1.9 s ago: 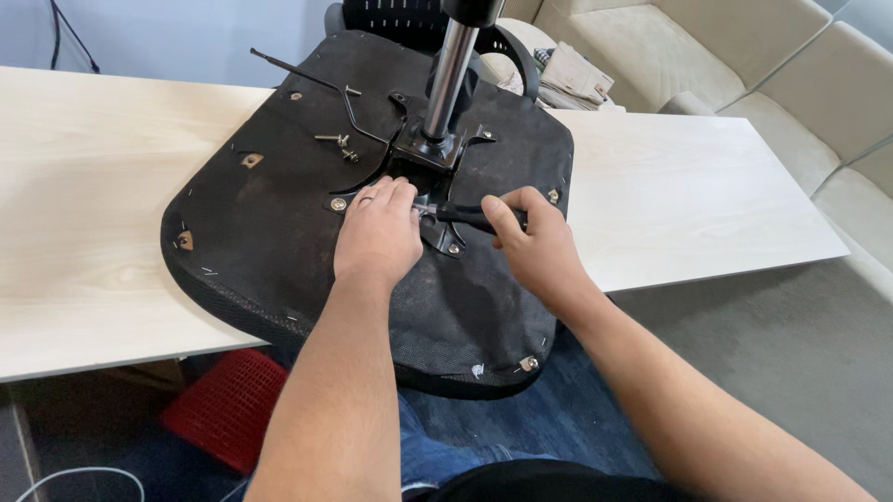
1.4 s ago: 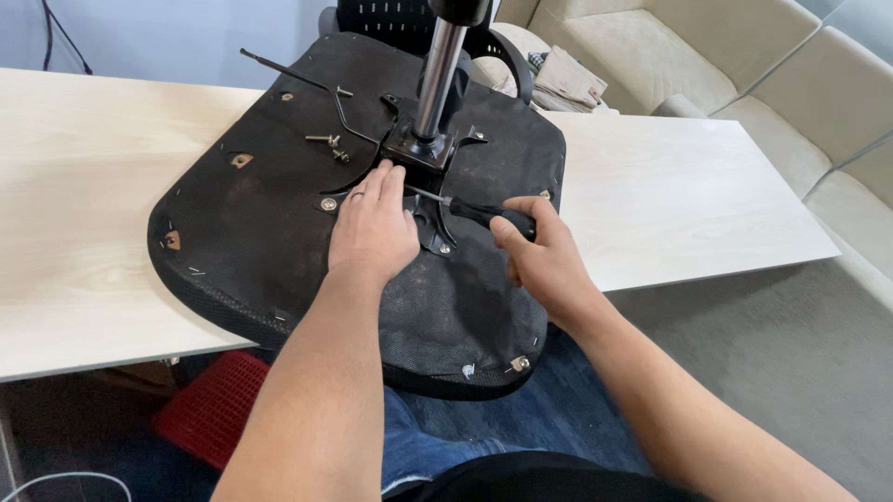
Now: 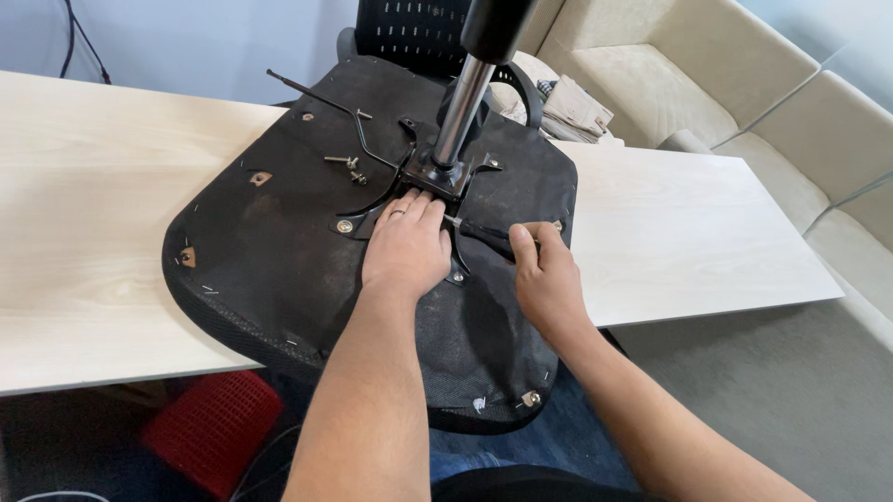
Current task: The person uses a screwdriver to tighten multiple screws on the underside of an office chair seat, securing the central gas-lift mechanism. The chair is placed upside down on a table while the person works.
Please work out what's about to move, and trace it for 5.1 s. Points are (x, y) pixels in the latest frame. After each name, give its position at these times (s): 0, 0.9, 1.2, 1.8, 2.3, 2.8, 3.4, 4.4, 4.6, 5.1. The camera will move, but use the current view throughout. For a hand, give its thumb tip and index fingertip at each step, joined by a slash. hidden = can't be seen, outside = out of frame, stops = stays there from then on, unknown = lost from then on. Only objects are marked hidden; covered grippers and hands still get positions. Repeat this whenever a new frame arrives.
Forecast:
black-handled screwdriver: (472, 229) (469, 232) (464, 235) (466, 234) (463, 238) (462, 234) (494, 258) (493, 275) (498, 279) (486, 282)
left hand: (444, 230)/(438, 200) (443, 229)/(439, 203) (443, 227)/(438, 201) (442, 226)/(437, 199) (442, 228)/(436, 201) (440, 226)/(435, 201) (420, 227)/(430, 213) (436, 239)/(438, 233) (441, 257)/(440, 223) (465, 271)/(437, 214)
right hand: (514, 228)/(515, 231) (506, 246)/(513, 238) (491, 262)/(501, 239) (492, 267)/(501, 247) (505, 255)/(495, 255) (502, 246)/(494, 249) (545, 267)/(530, 274) (537, 298)/(537, 287) (528, 307)/(543, 270) (532, 302)/(528, 304)

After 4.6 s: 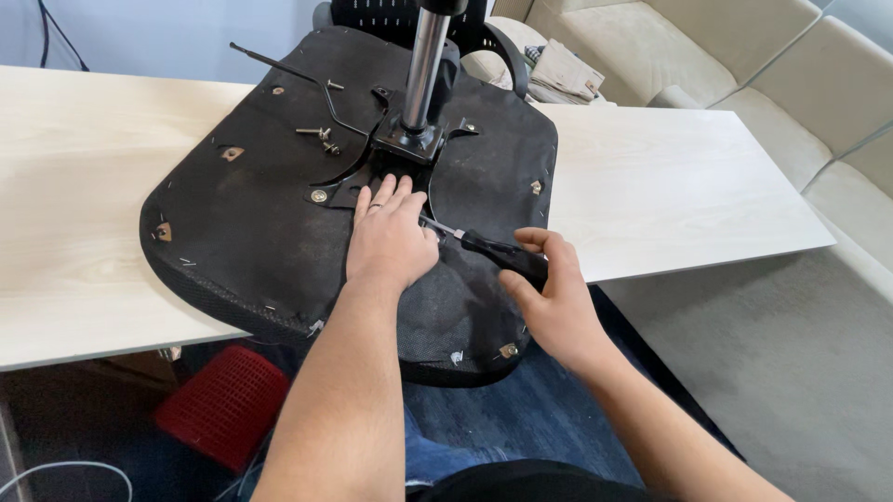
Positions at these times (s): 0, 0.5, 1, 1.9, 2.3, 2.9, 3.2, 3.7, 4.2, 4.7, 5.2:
black-handled screwdriver: (473, 241) (465, 247) (466, 244) (518, 227) (520, 214) (516, 212) (520, 210) (536, 225) (568, 248) (462, 184) (525, 194)
left hand: (422, 227)/(420, 194) (446, 239)/(416, 184) (442, 239)/(414, 187) (440, 227)/(422, 188) (439, 234)/(420, 194) (440, 233)/(419, 192) (440, 229)/(423, 189) (548, 91)/(564, 157) outside/(622, 130) (748, 24)/(759, 105) (467, 220)/(480, 178)
right hand: (503, 266)/(518, 230) (510, 264)/(508, 268) (512, 253)/(503, 261) (570, 235)/(549, 242) (576, 221)/(552, 222) (567, 225)/(558, 226) (577, 202)/(560, 221) (570, 211)/(557, 222) (566, 215)/(551, 215) (551, 213)/(555, 197) (557, 196)/(569, 189)

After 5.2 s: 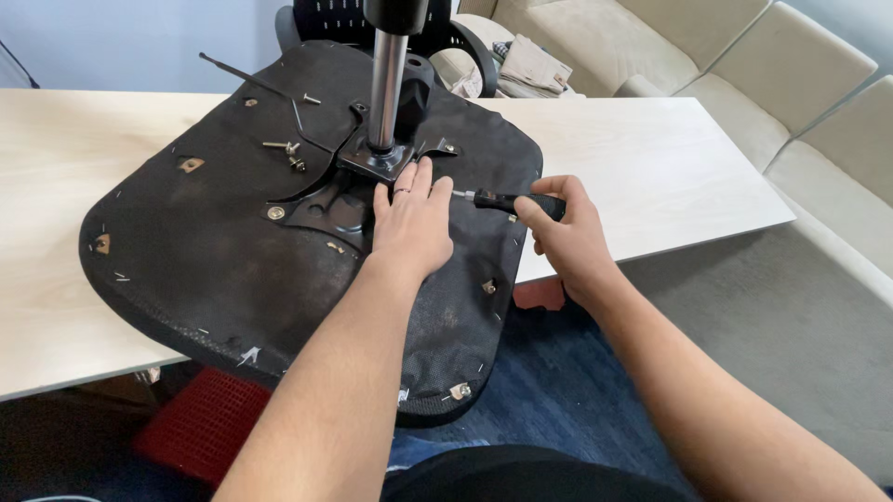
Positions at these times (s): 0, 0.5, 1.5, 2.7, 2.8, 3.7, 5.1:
left hand: (431, 227)/(442, 183) (430, 229)/(448, 176) (429, 224)/(440, 173) (433, 223)/(438, 171) (433, 223)/(438, 172) (434, 222)/(436, 170) (425, 222)/(428, 171)
right hand: (519, 200)/(532, 192) (522, 211)/(535, 188) (532, 179)/(532, 187) (534, 184)/(534, 174) (534, 175)/(532, 183) (533, 174)/(528, 189) (512, 206)/(530, 185)

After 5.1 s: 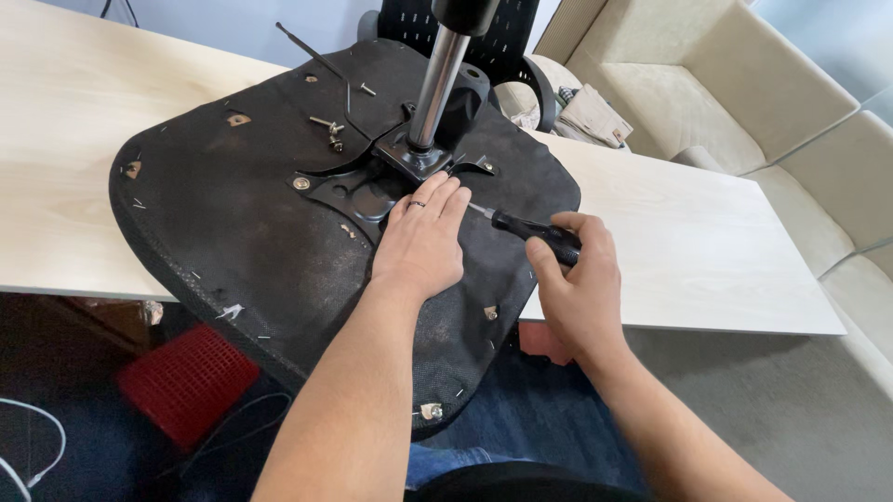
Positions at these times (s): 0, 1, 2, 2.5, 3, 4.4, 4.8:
black-handled screwdriver: (504, 220) (504, 217) (509, 204) (513, 197) (519, 191) (509, 197) (508, 198)
right hand: (534, 243)/(558, 225) (535, 237)/(556, 212) (544, 213)/(565, 197) (548, 197)/(565, 191) (554, 184)/(574, 179) (551, 218)/(560, 189) (546, 217)/(558, 184)

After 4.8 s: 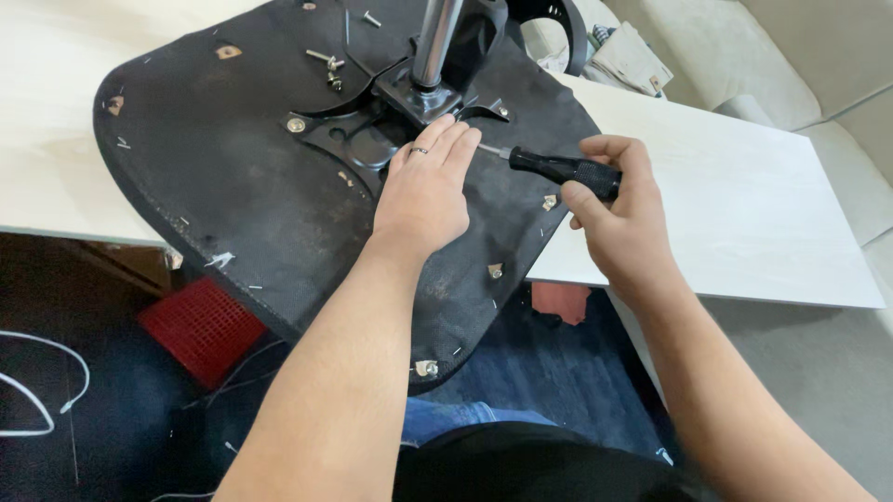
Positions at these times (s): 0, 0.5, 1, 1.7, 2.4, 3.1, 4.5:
black-handled screwdriver: (523, 159) (528, 148) (527, 151) (519, 151) (516, 176) (516, 192) (515, 189)
left hand: (450, 186)/(471, 133) (450, 190)/(471, 129) (449, 194)/(469, 130) (448, 196)/(468, 132) (450, 193)/(467, 139) (455, 193)/(468, 148) (522, 208)/(527, 195)
right hand: (565, 183)/(581, 146) (572, 161)/(589, 136) (580, 149)/(588, 149) (563, 158)/(586, 143) (548, 201)/(571, 177) (554, 228)/(566, 211) (559, 211)/(566, 197)

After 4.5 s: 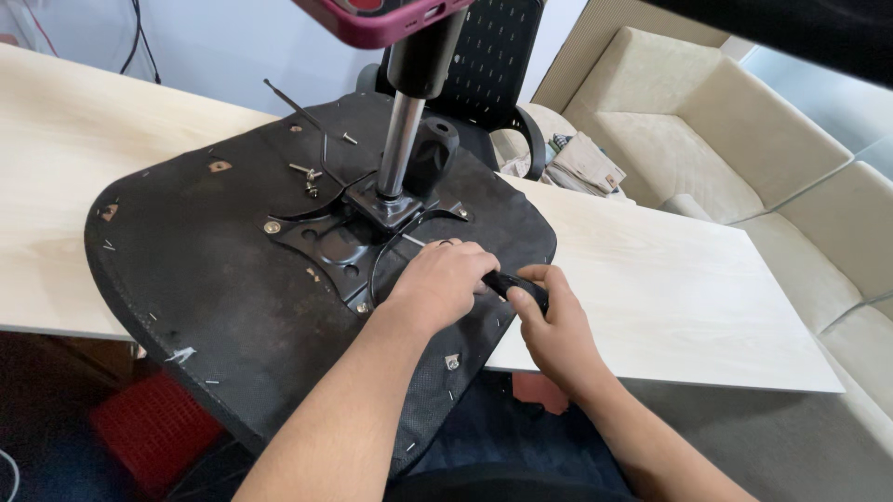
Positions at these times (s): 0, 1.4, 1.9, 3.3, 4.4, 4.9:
left hand: (482, 288)/(486, 275) (492, 276)/(500, 266) (491, 273)/(502, 267) (487, 281)/(494, 268) stops
right hand: (512, 290)/(520, 277) (512, 269)/(516, 271) (520, 270)/(521, 272) (520, 282)/(530, 263) (531, 264)/(524, 290) (526, 271)/(525, 277)

